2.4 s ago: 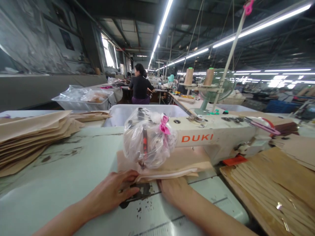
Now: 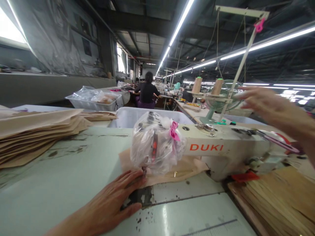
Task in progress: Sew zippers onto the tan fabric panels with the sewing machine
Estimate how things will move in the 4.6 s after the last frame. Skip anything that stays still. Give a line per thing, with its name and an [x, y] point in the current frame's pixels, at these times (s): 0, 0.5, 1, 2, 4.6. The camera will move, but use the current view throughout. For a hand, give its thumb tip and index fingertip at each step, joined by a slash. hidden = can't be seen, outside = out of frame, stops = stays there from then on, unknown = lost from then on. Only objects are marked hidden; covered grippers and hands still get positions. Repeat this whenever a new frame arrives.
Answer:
tan fabric panel with zipper: [166, 172] [166, 172] [165, 173] [167, 168] outside
left hand: [133, 206]/[144, 180] [134, 207]/[144, 179] [135, 207]/[146, 181] [139, 204]/[151, 180] outside

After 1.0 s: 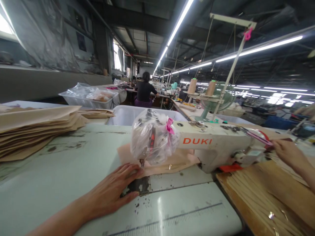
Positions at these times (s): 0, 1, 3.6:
tan fabric panel with zipper: [161, 165] [164, 161] [177, 222]
left hand: [134, 194]/[144, 172] [137, 191]/[149, 169] outside
right hand: [273, 136]/[274, 146] [151, 175]/[144, 173] outside

